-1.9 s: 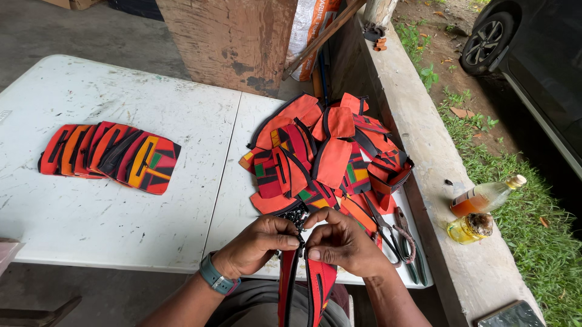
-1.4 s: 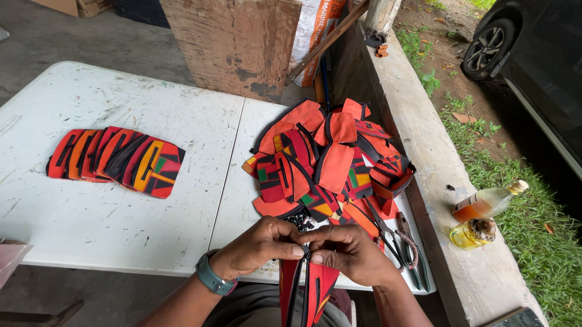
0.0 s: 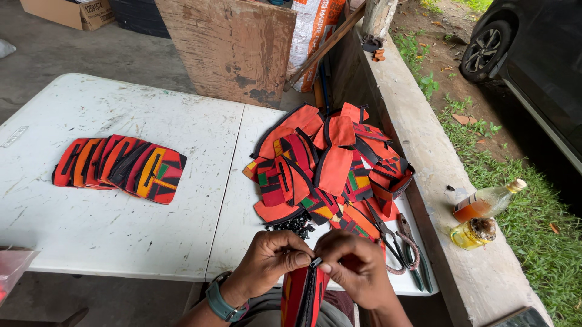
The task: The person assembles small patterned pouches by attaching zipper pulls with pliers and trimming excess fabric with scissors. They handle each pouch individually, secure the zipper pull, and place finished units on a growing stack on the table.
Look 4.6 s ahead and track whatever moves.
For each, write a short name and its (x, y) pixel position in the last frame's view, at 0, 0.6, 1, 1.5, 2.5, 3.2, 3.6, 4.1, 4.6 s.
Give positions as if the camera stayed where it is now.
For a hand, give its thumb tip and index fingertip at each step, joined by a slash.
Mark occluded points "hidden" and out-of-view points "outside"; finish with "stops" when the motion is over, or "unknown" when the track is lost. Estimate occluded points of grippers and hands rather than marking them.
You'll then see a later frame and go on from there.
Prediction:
patterned zipper pouch with yellow triangle: (303, 292) (302, 287) (288, 244) (288, 236) (293, 285) (341, 233) (332, 223) (331, 226) (318, 223)
left hand: (306, 258)/(309, 258) (298, 243)/(300, 243) (281, 197)/(285, 199) (281, 190)/(284, 189) (323, 252)/(322, 249) (329, 251)/(330, 217) (325, 237)/(321, 216) (317, 225)/(315, 220) (322, 234)/(324, 210)
right hand: (321, 267)/(326, 263) (315, 258)/(326, 247) (307, 239)/(319, 227) (301, 250)/(313, 235) (321, 264)/(327, 240) (345, 234)/(343, 231) (335, 230)/(338, 227) (323, 225)/(325, 223) (324, 216)/(320, 224)

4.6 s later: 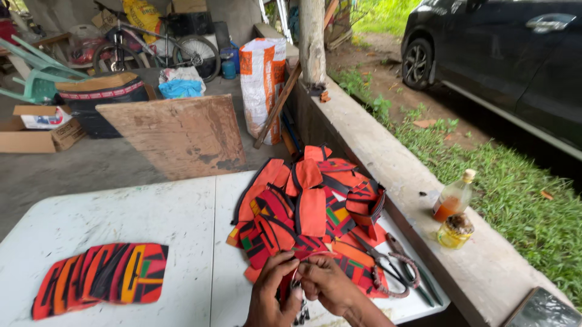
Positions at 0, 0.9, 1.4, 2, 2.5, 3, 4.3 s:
patterned zipper pouch with yellow triangle: (296, 277) (302, 295) (305, 296) (319, 297) (296, 272) (267, 252) (297, 266)
left hand: (299, 287)/(294, 263) (286, 264)/(288, 271) (279, 266)/(288, 266) (299, 299)/(301, 281) (282, 272)/(277, 271) (240, 265)/(238, 260) (280, 265)/(275, 260)
right hand: (302, 267)/(300, 276) (291, 280)/(300, 291) (296, 281)/(293, 294) (307, 292)/(308, 297) (329, 264)/(325, 245) (293, 294)/(302, 281) (288, 296)/(281, 295)

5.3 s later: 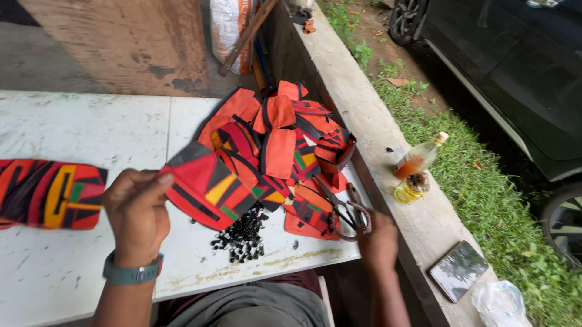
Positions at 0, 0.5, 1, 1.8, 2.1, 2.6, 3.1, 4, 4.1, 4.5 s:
patterned zipper pouch with yellow triangle: (207, 186) (219, 196) (227, 204) (241, 215) (238, 219) (242, 218) (238, 227) (243, 230) (242, 231) (237, 236)
green-handled pliers: (361, 211) (361, 219) (378, 202) (276, 209) (283, 211) (302, 201) (272, 220) (285, 212) (283, 213) (277, 221)
left hand: (170, 180)/(162, 183) (192, 186)/(185, 186) (219, 198)/(212, 192) (239, 221)/(239, 196) (239, 224)/(238, 197) (242, 226)/(241, 209) (238, 227)/(235, 218) (240, 236)/(242, 223) (239, 237)/(241, 224) (234, 245)/(231, 225)
right hand: (358, 228)/(364, 212) (366, 238)/(373, 226) (369, 230)/(364, 212) (326, 214)/(309, 190) (329, 219)/(320, 201) (332, 216)/(319, 196) (315, 221)/(303, 207) (333, 217)/(316, 197) (331, 215)/(317, 198) (329, 220)/(321, 208)

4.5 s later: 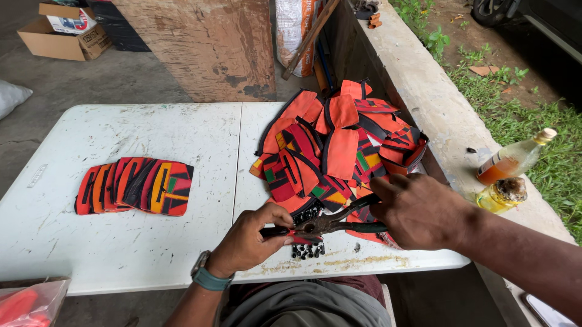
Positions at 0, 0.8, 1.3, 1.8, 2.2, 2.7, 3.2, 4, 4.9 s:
patterned zipper pouch with yellow triangle: (293, 233) (269, 176) (277, 178) (280, 182) (281, 184) (288, 194) (222, 204) (176, 200) (176, 199)
green-handled pliers: (336, 222) (326, 238) (328, 246) (325, 248) (323, 252) (428, 237) (425, 216) (427, 221) (432, 228)
large scissors with wrapped handles: (386, 225) (386, 225) (386, 225) (386, 225) (386, 225) (386, 225) (386, 225) (386, 225) (420, 185)
strip of connected orange and patterned pouch panels: (318, 163) (318, 163) (318, 163) (318, 163) (318, 163) (318, 163) (318, 163) (318, 163) (328, 156)
left hand: (290, 242)/(288, 222) (265, 195)/(268, 181) (283, 203)/(280, 182) (286, 206)/(282, 188) (286, 212)/(282, 195) (275, 200)/(274, 180) (221, 190)/(249, 172) (171, 198)/(150, 183) (352, 178)/(348, 158)
right hand: (389, 224)/(381, 210) (350, 280)/(329, 253) (339, 286)/(319, 255) (340, 284)/(336, 279) (339, 291)/(333, 284) (393, 231)/(394, 210) (421, 235)/(431, 217) (421, 244)/(429, 224) (396, 231)/(406, 217)

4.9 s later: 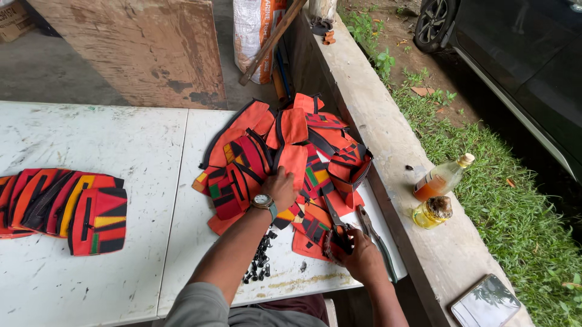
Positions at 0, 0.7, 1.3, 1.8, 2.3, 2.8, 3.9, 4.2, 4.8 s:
large scissors with wrapped handles: (337, 227) (333, 239) (336, 234) (341, 232) (342, 243) (284, 269) (226, 199) (216, 193) (217, 181)
strip of connected orange and patterned pouch panels: (268, 174) (188, 183) (210, 211) (209, 203) (167, 211) (166, 219) (163, 194) (161, 180) (168, 189)
left hand: (297, 194)/(293, 174) (136, 145)/(142, 142) (151, 205)/(140, 190) (196, 229)/(191, 212) (148, 205)/(137, 193) (161, 220)/(145, 212) (166, 211)/(155, 212) (156, 197)/(148, 202) (160, 196)/(149, 197)
right hand: (339, 249)/(348, 233) (335, 253)/(348, 239) (337, 240)/(352, 240) (339, 244)/(353, 244) (331, 252)/(340, 251) (273, 276)/(286, 277) (224, 210)/(246, 206) (225, 206)/(245, 197) (229, 199)/(242, 191)

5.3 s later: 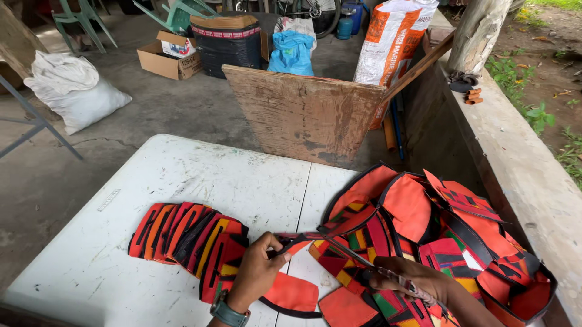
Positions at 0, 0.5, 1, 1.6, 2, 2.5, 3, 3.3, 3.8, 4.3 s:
large scissors with wrapped handles: (380, 271) (397, 277) (424, 298) (452, 308) (451, 312) (448, 317) outside outside outside outside
strip of connected orange and patterned pouch panels: (293, 263) (307, 268) (332, 259) (348, 253) (347, 253) (346, 252) (362, 257) (373, 275) (372, 280) (368, 279)
left hand: (289, 251)/(279, 249) (306, 262)/(298, 259) (336, 256)/(333, 252) (349, 268)/(348, 265) (349, 269)/(347, 265) (354, 270)/(349, 270) (395, 278)/(396, 278) (412, 309)/(418, 310) (412, 320)/(408, 321) (411, 318)/(410, 320)
right hand: (374, 287)/(378, 284) (397, 296)/(401, 278) (432, 320)/(421, 292) outside/(471, 315) outside/(457, 310) outside/(455, 315) outside outside outside outside

